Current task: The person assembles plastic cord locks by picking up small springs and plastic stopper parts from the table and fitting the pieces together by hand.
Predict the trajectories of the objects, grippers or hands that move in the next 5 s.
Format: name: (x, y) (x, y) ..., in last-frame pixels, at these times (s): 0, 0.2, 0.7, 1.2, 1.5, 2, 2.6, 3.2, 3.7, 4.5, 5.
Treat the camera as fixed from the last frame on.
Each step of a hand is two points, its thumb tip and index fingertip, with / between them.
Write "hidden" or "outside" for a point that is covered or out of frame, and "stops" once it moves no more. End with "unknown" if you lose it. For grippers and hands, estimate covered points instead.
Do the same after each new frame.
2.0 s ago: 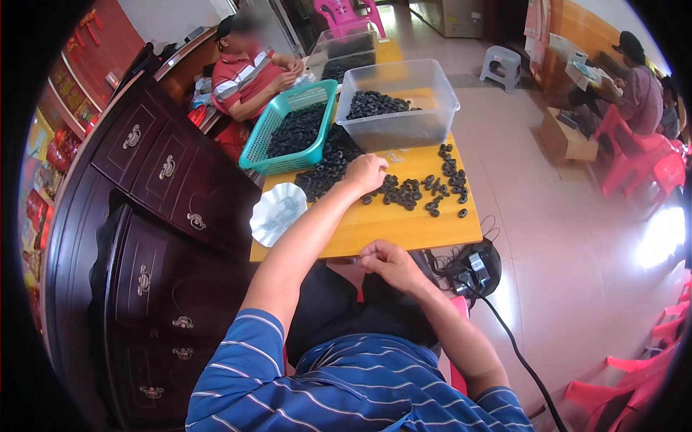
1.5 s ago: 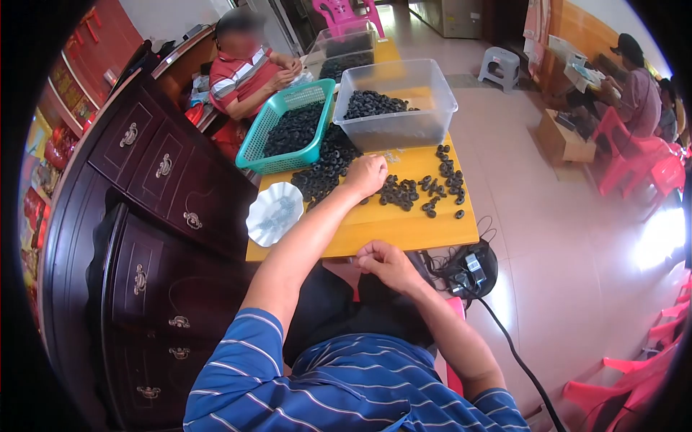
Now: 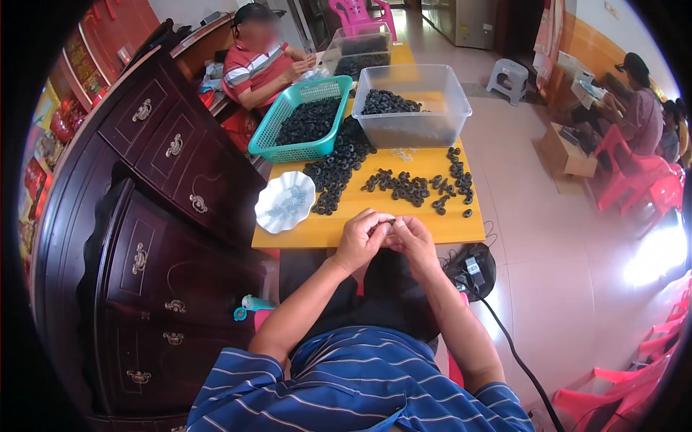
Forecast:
black plastic cord lock body: hidden (393, 224) (391, 225) (389, 227) (393, 226) (390, 229) (386, 233) stops
left hand: (386, 223)/(390, 218) (388, 226)/(392, 221) (385, 231)/(392, 224) (381, 229)/(384, 225) (379, 225)/(384, 214) (383, 227)/(385, 212) (368, 199)/(365, 186) (360, 191)/(362, 182) (370, 219)/(370, 220) (377, 228)/(378, 228) (379, 227)/(382, 223)
right hand: (399, 221)/(393, 224) (399, 222)/(395, 225) (396, 225)/(392, 227) (396, 227)/(394, 223) (399, 225)/(397, 224) (396, 226)/(394, 223) (392, 230)/(389, 231) stops

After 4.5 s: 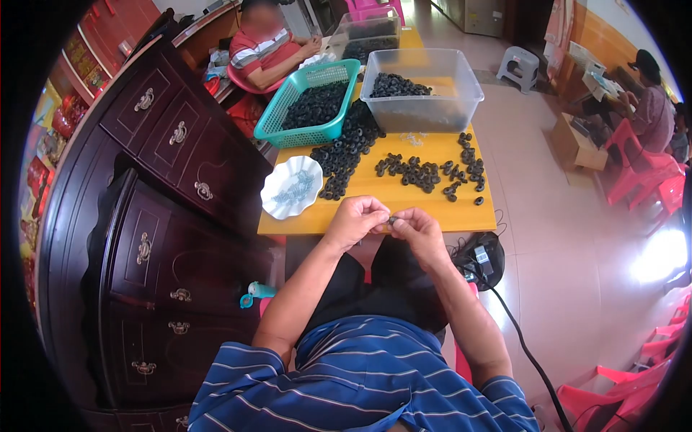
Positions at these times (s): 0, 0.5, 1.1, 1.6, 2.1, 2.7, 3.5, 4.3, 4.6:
left hand: (387, 214)/(388, 214) (388, 213)/(391, 209) (394, 217)/(398, 199) (397, 217)/(398, 202) (394, 224)/(395, 214) (332, 126)/(332, 113) (403, 140)/(409, 137) (417, 137)/(425, 132) (425, 140)/(430, 139)

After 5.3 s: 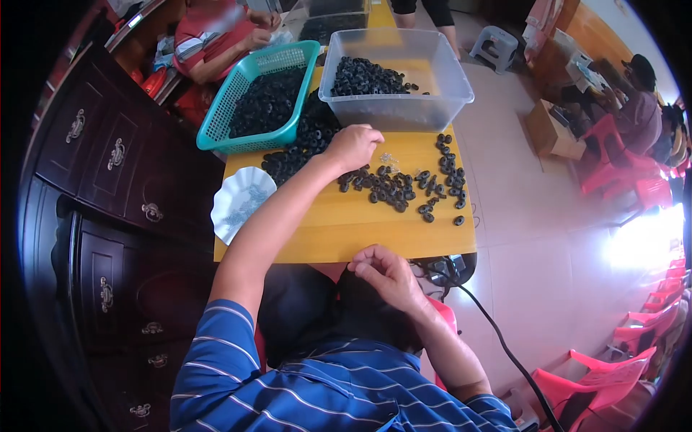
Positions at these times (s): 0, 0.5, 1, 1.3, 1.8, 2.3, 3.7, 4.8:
left hand: (374, 142)/(380, 140) (376, 153)/(381, 152) (359, 156)/(367, 154) (364, 162)/(368, 159) (346, 156)/(346, 153) (345, 199)/(344, 190) (337, 273)/(337, 266) (337, 283)/(338, 279)

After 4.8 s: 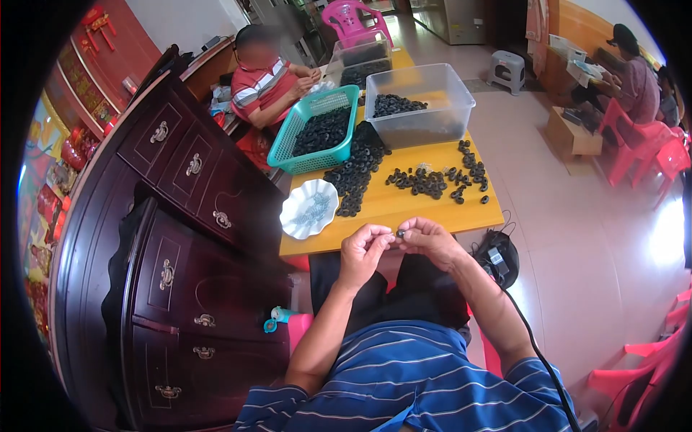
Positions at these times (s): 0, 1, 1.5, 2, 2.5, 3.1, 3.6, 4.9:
black plastic cord lock body: (400, 233) (399, 236) (403, 232) (407, 229) (411, 221) (411, 223) (404, 227) (405, 218)
left hand: (388, 235)/(389, 233) (386, 233)/(389, 231) (392, 237)/(397, 232) (400, 232)/(400, 224) (403, 204)/(400, 193) (389, 183)/(386, 183) (387, 218)/(392, 220) (404, 231)/(396, 204)
right hand: (406, 234)/(402, 231) (402, 239)/(397, 231) (402, 241)/(399, 230) (408, 233)/(405, 224) (416, 222)/(414, 219) (416, 223)/(414, 221) (409, 227)/(406, 224) (412, 220)/(410, 221)

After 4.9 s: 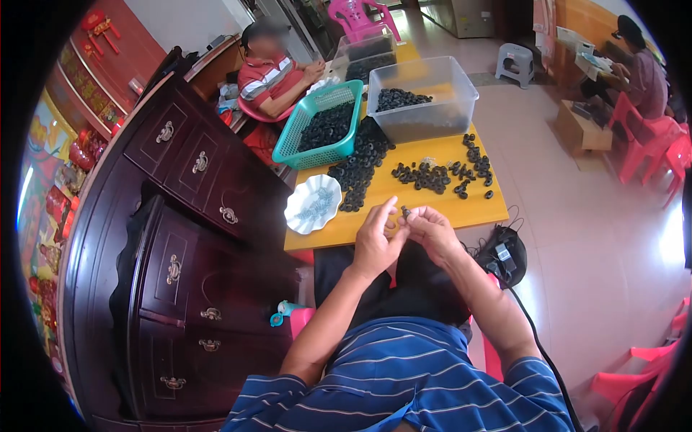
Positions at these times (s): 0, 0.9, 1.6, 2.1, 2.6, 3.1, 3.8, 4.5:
black plastic cord lock body: (405, 213) (380, 231) (391, 253) (397, 257) (396, 250) (371, 215) hidden hidden
left hand: (404, 226)/(395, 199) (387, 236)/(381, 226) (396, 262)/(394, 251) (401, 266)/(401, 255) (398, 258)/(399, 249) (365, 217)/(377, 216) (393, 172)/(394, 163) (399, 177)/(399, 172)
right hand: (412, 215)/(410, 216) (402, 231)/(400, 232) (436, 385)/(415, 385) (398, 387)/(408, 382) (388, 287)/(386, 287) (390, 218)/(388, 217) (397, 208)/(394, 207) (409, 198)/(406, 198)

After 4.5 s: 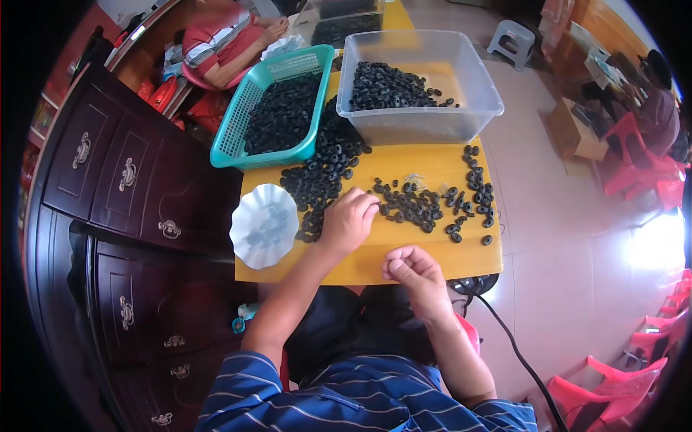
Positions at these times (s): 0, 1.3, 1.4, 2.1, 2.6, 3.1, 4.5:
black plastic cord lock body: hidden (407, 250) (407, 249) (404, 250) (399, 253) (403, 252) (391, 259)
small metal spring: hidden hidden hidden (401, 238) (395, 244) (393, 258) hidden
left hand: (377, 210)/(377, 203) (409, 175)/(407, 175) (407, 173)/(405, 172) (396, 234)/(399, 231) (391, 241)/(393, 236) (388, 256)/(390, 248) (375, 222)/(371, 207)
right hand: (392, 263)/(388, 259) (414, 250)/(408, 240) (414, 250)/(407, 240) (409, 253)/(406, 238) (406, 254)/(401, 242) (410, 252)/(406, 241) (401, 258)/(395, 254)

